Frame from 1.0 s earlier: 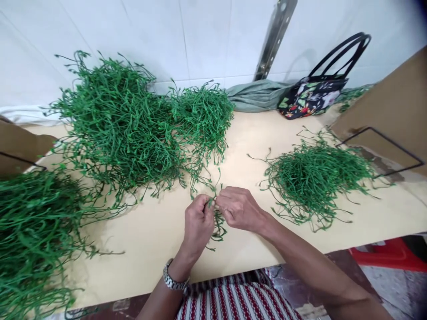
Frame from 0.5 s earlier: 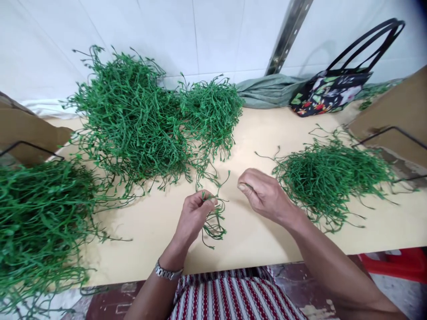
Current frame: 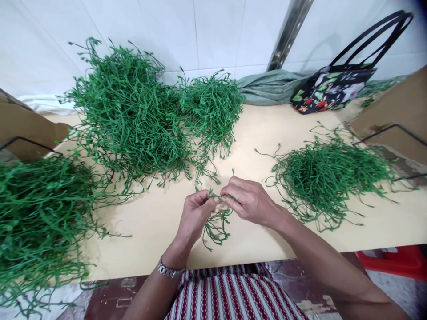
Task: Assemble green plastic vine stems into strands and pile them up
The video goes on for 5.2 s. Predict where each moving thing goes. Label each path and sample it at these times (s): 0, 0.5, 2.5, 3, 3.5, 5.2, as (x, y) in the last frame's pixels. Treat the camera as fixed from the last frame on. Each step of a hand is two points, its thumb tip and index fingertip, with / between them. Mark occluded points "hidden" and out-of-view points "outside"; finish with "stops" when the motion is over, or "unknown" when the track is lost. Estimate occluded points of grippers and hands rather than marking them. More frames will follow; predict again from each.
small bunch of green plastic vine stems: (216, 220) (217, 221) (219, 211) (221, 212) (219, 210) (218, 204)
left hand: (220, 199)/(215, 207) (219, 195)/(210, 206) (211, 190)/(207, 191) (214, 189)/(210, 192) (208, 191)/(208, 193) (213, 196)/(216, 200)
right hand: (224, 196)/(224, 198) (222, 193)/(220, 192) (339, 138)/(334, 141) (337, 147)/(334, 143) (255, 190)/(248, 187) unknown

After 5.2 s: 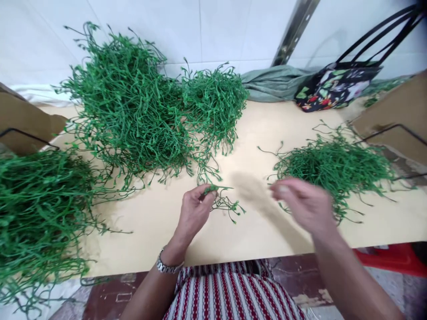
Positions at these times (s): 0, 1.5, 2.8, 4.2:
small bunch of green plastic vine stems: (222, 201) (221, 217) (218, 206) (228, 217)
left hand: (217, 193)/(220, 197) (217, 205)/(226, 204) (211, 196)/(213, 197) (212, 210)/(222, 212)

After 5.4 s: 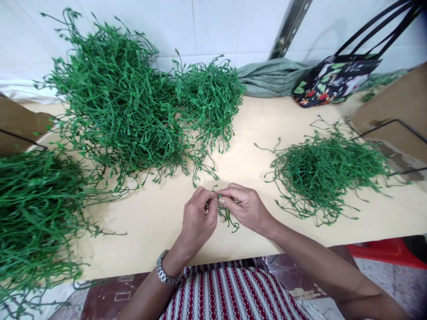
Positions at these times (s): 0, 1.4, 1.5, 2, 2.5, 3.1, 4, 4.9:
small bunch of green plastic vine stems: (225, 212) (228, 221) (215, 210) (231, 198) (225, 204) (227, 206) (225, 207) (212, 217)
left hand: (213, 199)/(219, 204) (220, 205)/(219, 214) (213, 203)/(213, 209) (218, 195)/(220, 192) (215, 203)/(218, 194) (223, 207)/(226, 190) (220, 207)/(222, 210) (204, 207)/(202, 218)
right hand: (221, 199)/(214, 199) (236, 209)/(235, 212) (251, 205)/(252, 207) (340, 157)/(333, 156) (326, 165)/(314, 156) (230, 206)/(224, 206) (229, 205)/(226, 208) (216, 209)/(214, 214)

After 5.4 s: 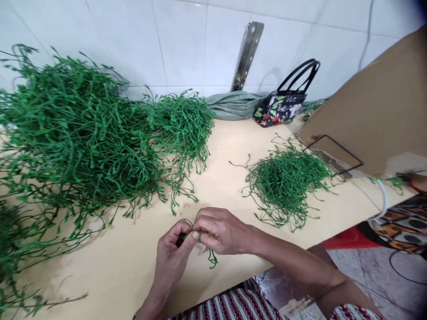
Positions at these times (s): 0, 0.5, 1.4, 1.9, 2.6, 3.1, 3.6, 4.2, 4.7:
left hand: (195, 233)/(190, 242) (197, 234)/(196, 247) (199, 234)/(198, 240) (198, 239)/(201, 235) (197, 242)/(207, 239) (196, 244)/(200, 247) (199, 246)/(204, 248) (198, 242)/(205, 247) (197, 243)/(201, 246)
right hand: (198, 234)/(198, 237) (205, 236)/(205, 244) (210, 232)/(203, 236) (206, 233)/(200, 234) (213, 236)/(213, 242) (216, 242)/(214, 249) (216, 240)/(217, 248) (215, 234)/(216, 240) (211, 237)/(212, 244)

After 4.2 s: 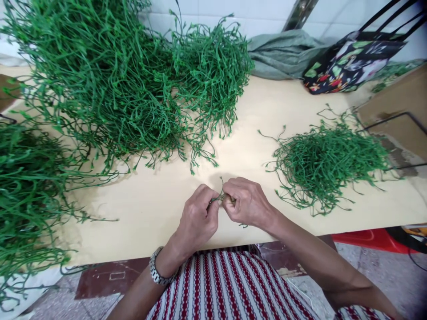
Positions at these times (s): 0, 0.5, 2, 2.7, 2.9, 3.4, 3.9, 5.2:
small bunch of green plastic vine stems: (222, 198) (219, 201) (221, 210) (228, 217) (227, 219) (225, 219) (227, 227) (229, 223)
left hand: (213, 200)/(220, 206) (212, 200)/(216, 203) (220, 202)/(213, 212) (228, 202)/(220, 211) (227, 203)/(218, 212) (226, 204)/(216, 212) (226, 212)/(215, 216) (221, 213)/(221, 203)
right hand: (230, 197)/(231, 202) (228, 198)/(227, 205) (223, 204)/(225, 207) (234, 206)/(232, 212) (231, 206)/(230, 212) (230, 206)/(227, 209) (229, 214)/(228, 217) (237, 192)/(232, 193)

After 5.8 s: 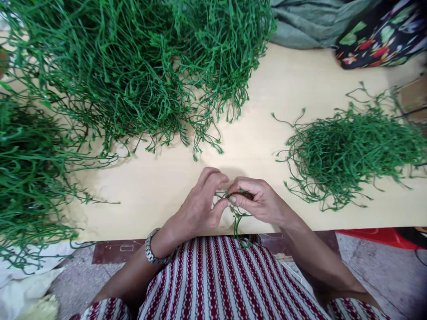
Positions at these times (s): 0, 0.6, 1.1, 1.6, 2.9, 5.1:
small bunch of green plastic vine stems: (235, 213) (228, 212) (224, 208) (224, 214) (211, 218) (225, 194)
left hand: (224, 198)/(230, 184) (220, 195)/(222, 198) (215, 194)/(220, 198) (223, 198)/(222, 203) (227, 204)/(220, 212) (231, 170)/(220, 180)
right hand: (229, 197)/(228, 199) (230, 196)/(229, 199) (227, 195)/(223, 195) (226, 197)/(222, 198) (227, 195)/(226, 198) (410, 112)/(403, 103)

